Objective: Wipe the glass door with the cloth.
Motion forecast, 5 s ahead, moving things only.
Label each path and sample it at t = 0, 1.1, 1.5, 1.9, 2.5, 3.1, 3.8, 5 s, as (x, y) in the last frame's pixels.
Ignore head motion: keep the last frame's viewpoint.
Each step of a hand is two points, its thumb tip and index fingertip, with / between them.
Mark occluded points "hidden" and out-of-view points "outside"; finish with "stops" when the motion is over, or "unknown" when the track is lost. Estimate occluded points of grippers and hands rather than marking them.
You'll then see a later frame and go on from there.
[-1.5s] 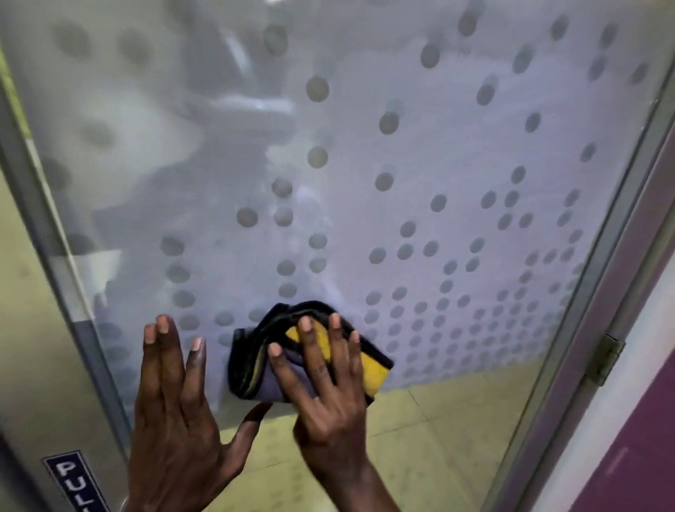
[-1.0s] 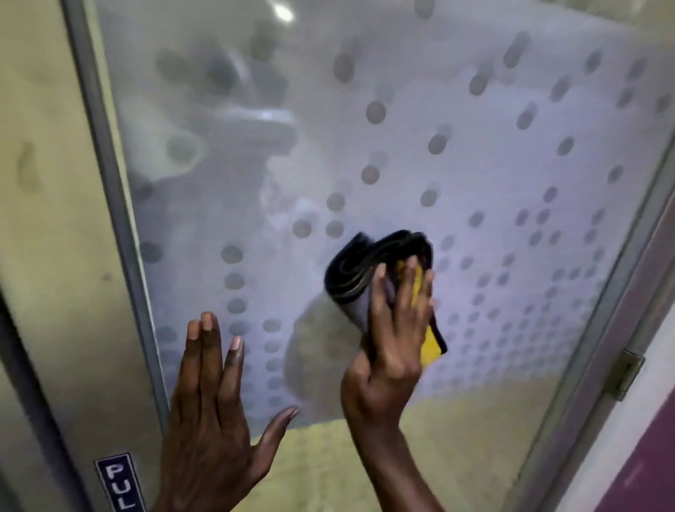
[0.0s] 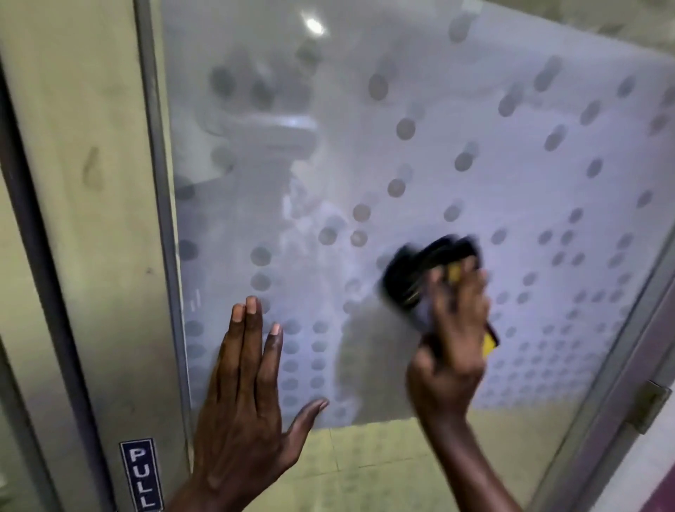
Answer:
grey and yellow cloth: (438, 293) (438, 289) (498, 140) (501, 117) (576, 112) (659, 170) outside (433, 317)
left hand: (323, 391)/(269, 318) (385, 363)/(340, 291) (387, 350)/(353, 282) (393, 367)/(366, 300) (438, 363)/(422, 292) (485, 350)/(475, 282) (522, 352)/(509, 289) (362, 369)/(320, 304)
right hand: (441, 346)/(445, 269) (465, 318)/(424, 267) (478, 201)/(495, 104) (505, 183)/(495, 88) (591, 159)/(570, 97) (654, 202)/(657, 152) outside (442, 335)/(405, 300)

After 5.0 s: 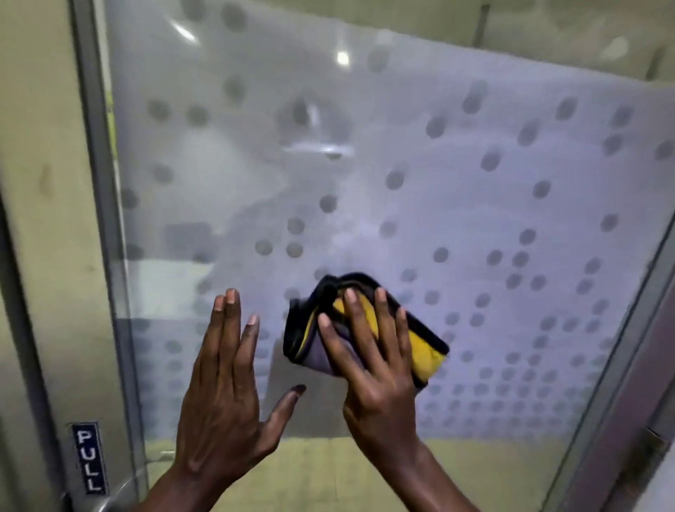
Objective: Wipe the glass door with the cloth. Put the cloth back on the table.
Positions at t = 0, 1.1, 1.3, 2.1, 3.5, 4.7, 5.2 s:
grey and yellow cloth: (361, 330) (277, 397) (273, 431) outside hidden hidden hidden
left hand: (296, 378)/(249, 309) (204, 402)/(163, 324) (201, 407)/(165, 325) outside unknown
right hand: (372, 350)/(332, 311) (284, 418)/(243, 379) (273, 448)/(243, 407) outside unknown

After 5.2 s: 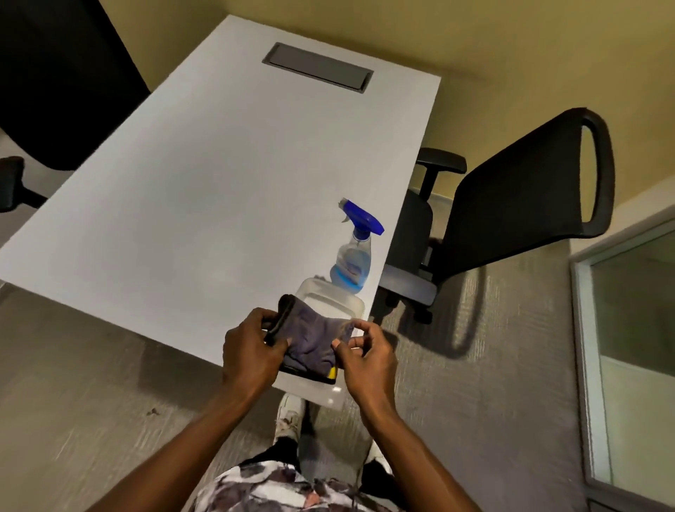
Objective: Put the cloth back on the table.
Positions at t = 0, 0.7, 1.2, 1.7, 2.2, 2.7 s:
blue spray bottle: (355, 250) (355, 250) (355, 250) (355, 250) (344, 280) (327, 300)
left hand: (288, 339)/(276, 319) (288, 341)/(285, 332) (286, 337)/(271, 321) (278, 340)/(271, 331) stops
right hand: (339, 340)/(350, 322) (327, 346)/(335, 329) (353, 278)/(378, 263) (357, 247)/(378, 242) (342, 284)/(360, 269) (331, 303)/(343, 286)

